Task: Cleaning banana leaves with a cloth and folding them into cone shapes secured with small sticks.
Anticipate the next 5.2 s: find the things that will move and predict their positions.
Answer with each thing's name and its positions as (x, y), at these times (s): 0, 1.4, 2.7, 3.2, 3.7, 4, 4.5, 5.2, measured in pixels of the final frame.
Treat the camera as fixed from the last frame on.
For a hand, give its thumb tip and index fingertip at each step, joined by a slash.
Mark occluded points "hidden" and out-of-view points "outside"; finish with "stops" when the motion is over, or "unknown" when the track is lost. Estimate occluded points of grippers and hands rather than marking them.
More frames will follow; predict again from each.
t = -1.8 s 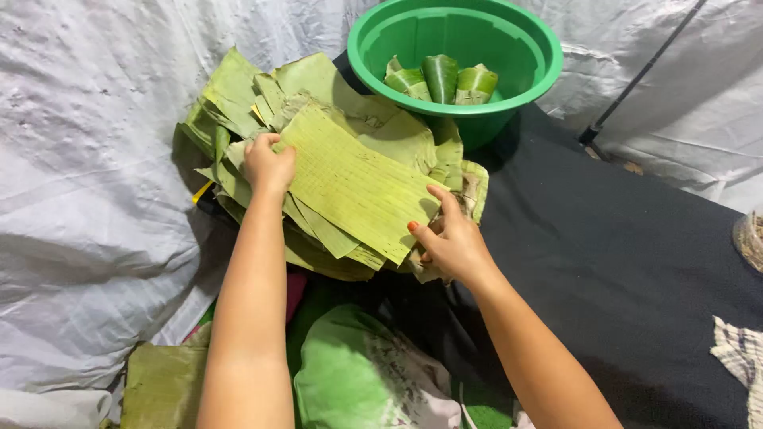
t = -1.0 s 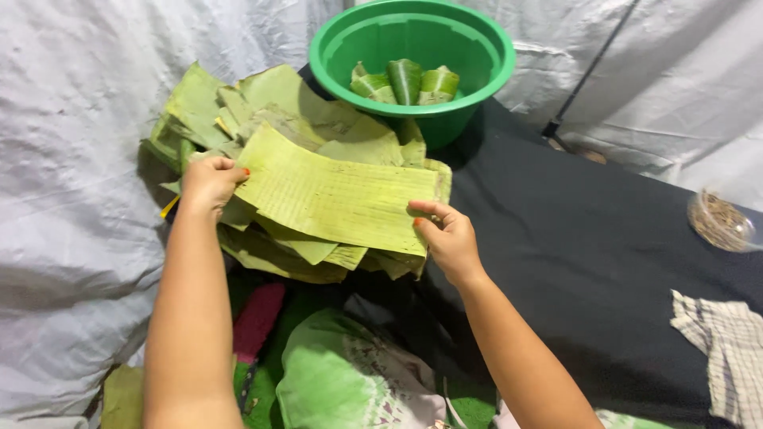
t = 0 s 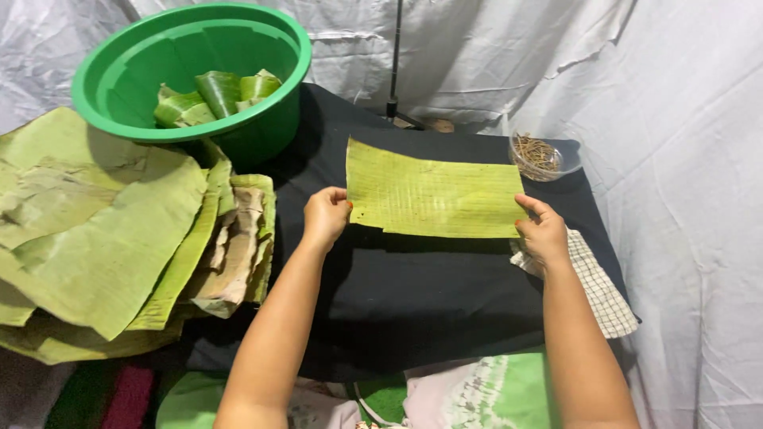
rectangular banana leaf piece: (434, 198) (404, 196) (457, 179) (427, 189) (454, 176) (425, 197) (444, 196) (443, 193)
white checkered cloth: (591, 280) (455, 219) (425, 202) (496, 207) (430, 221) (469, 216) (521, 211) (484, 200)
left hand: (348, 208)/(352, 199) (373, 234)/(378, 218) (373, 230)/(379, 225) (368, 223)/(369, 210) (368, 226)/(372, 209) (367, 225)/(371, 208) (367, 227)/(375, 215) (366, 226)/(375, 213)
right hand: (517, 226)/(520, 194) (453, 209)/(460, 188) (405, 210)/(404, 189) (486, 206)/(482, 190) (415, 234)/(412, 209) (454, 223)/(454, 200) (521, 206)/(525, 197) (473, 207)/(467, 191)

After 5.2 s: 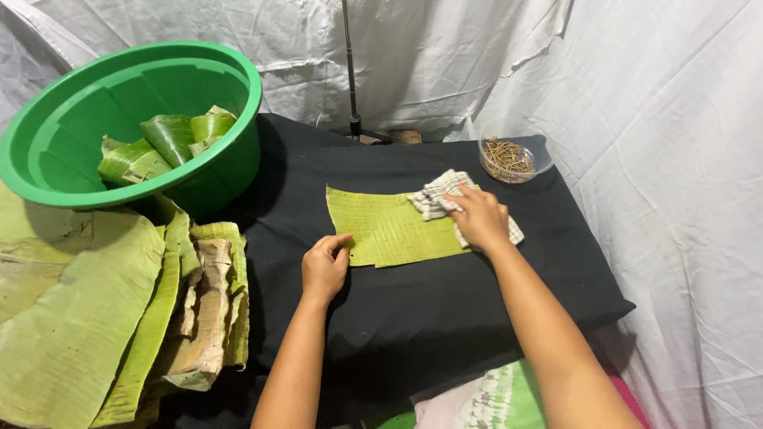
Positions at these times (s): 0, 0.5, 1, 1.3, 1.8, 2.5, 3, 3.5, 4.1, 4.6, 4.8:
rectangular banana leaf piece: (420, 229) (447, 219) (422, 234) stops
white checkered cloth: (463, 207) (411, 237) (484, 214) (450, 218) (411, 243) (328, 214) (414, 224) (330, 212) (378, 215) (357, 214) (409, 238)
left hand: (346, 254)/(353, 239) (346, 254)/(355, 241) (347, 251)/(350, 238) (349, 251)/(350, 239) (360, 241)/(365, 226) (355, 226)/(350, 214) (459, 254)/(448, 232) (341, 214)/(343, 220) (415, 233)/(411, 209) (374, 216)/(382, 198) (443, 264)/(447, 239)
right hand: (453, 214)/(444, 198) (404, 245)/(402, 222) (489, 211)/(492, 195) (447, 214)/(460, 196) (486, 235)/(486, 216) (491, 236)/(475, 216) stops

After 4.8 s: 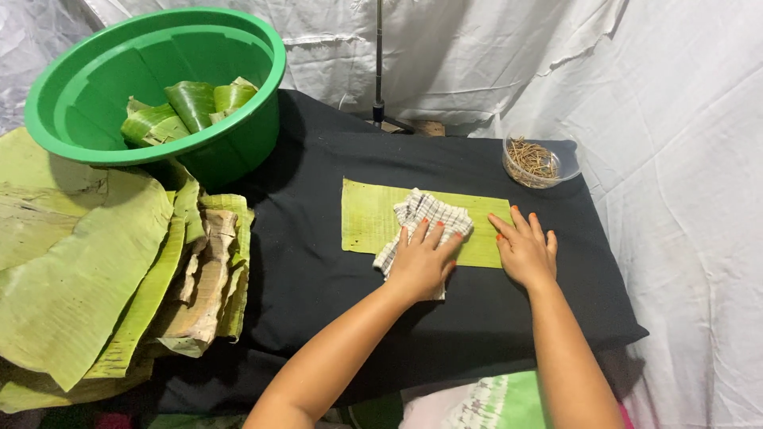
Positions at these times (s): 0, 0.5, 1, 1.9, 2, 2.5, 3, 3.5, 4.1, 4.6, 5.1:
rectangular banana leaf piece: (389, 218) (389, 218) (389, 218) (426, 231) (426, 233) (422, 227) (428, 224) (431, 224) (429, 239) stops
white checkered cloth: (422, 232) (383, 205) (290, 192) (283, 220) (283, 220) (283, 220) (283, 220) (283, 220) (284, 211) (289, 213) (408, 223)
left hand: (454, 262)/(461, 237) (420, 227)/(415, 206) (304, 203)/(313, 182) (345, 245)/(355, 236) (345, 242)/(355, 237) (339, 225)/(346, 224) (352, 203)/(351, 207) (357, 212)/(352, 213) (314, 238)/(293, 220) (313, 234)/(296, 230) (417, 244)/(405, 235)
right hand: (504, 238)/(491, 216) (504, 240)/(492, 219) (503, 239)/(491, 218) (516, 233)/(507, 219) (507, 250)/(510, 227) (527, 241)/(522, 239) (516, 190)/(519, 187) (509, 209)/(519, 182) (501, 226)/(499, 215) stops

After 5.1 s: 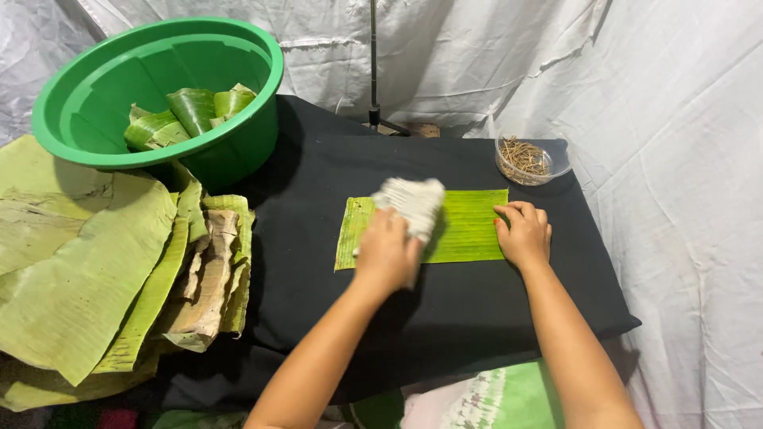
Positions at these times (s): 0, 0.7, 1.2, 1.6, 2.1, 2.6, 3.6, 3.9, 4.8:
white checkered cloth: (405, 217) (356, 209) (408, 229) (387, 209) (354, 199) (399, 235) (402, 222) (356, 207) (412, 230)
left hand: (415, 239)/(403, 230) (374, 229)/(372, 210) (444, 249)/(438, 229) (420, 223)/(422, 204) (350, 194)/(353, 182) (429, 255)/(425, 228) (432, 241)/(426, 215) (366, 214)/(365, 206) (362, 233)/(353, 222)

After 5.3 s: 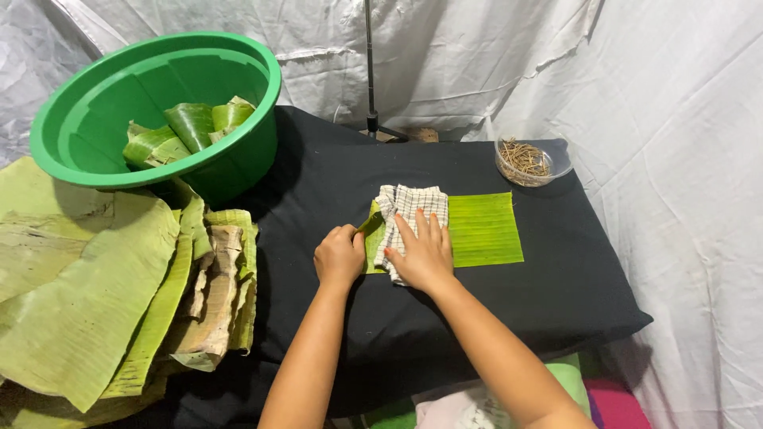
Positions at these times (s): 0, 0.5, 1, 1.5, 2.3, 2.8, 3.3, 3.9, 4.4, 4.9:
rectangular banana leaf piece: (459, 229) (437, 231) (406, 235) (439, 232) (437, 233) (409, 242) (443, 237) (446, 249) (437, 276) (433, 272)
white checkered cloth: (410, 224) (492, 209) (425, 210) (482, 205) (495, 219) (433, 216) (500, 216) (565, 253) (586, 264) (586, 264)
left hand: (358, 237)/(356, 238) (359, 235)/(357, 238) (358, 236)/(357, 240) (360, 236)/(356, 240) (360, 235)/(356, 240) (358, 237)/(354, 241) (359, 237)/(355, 242) (360, 240)/(342, 214) (345, 276)/(352, 256) (345, 254)/(349, 247)
right hand: (386, 250)/(399, 219) (500, 222)/(492, 211) (415, 235)/(414, 210) (493, 211)/(484, 201) (508, 237)/(494, 223) (428, 238)/(424, 215) (526, 228)/(508, 212) (574, 273)/(561, 253) (523, 269)/(512, 245) (514, 272)/(508, 243)

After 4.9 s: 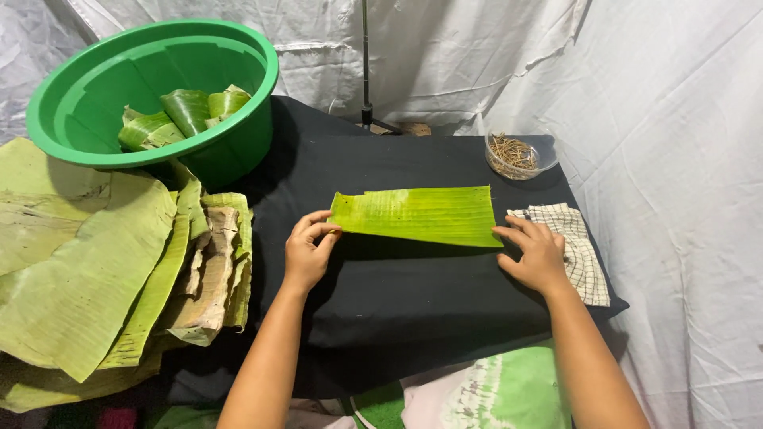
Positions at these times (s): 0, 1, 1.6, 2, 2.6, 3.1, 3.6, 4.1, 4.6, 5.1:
rectangular banana leaf piece: (414, 216) (421, 224) (415, 222) (413, 220) (402, 222) (402, 221) (407, 210) (418, 218) (433, 220) (434, 218)
left hand: (337, 236)/(341, 230) (319, 210)/(325, 209) (339, 207)/(323, 189) (335, 231)/(313, 207) (323, 223)/(299, 212) (364, 226)/(344, 208) (375, 223)/(383, 188) (381, 223)/(399, 197) (389, 236)/(414, 211) (429, 264)/(436, 253)
right hand: (499, 257)/(495, 230) (513, 199)/(510, 198) (482, 201)/(486, 200) (483, 205)/(486, 193) (477, 210)/(478, 206) (477, 212)/(477, 210) (477, 213)/(476, 211) (475, 212)/(473, 210) (442, 195)/(446, 200) (442, 198)/(453, 166)

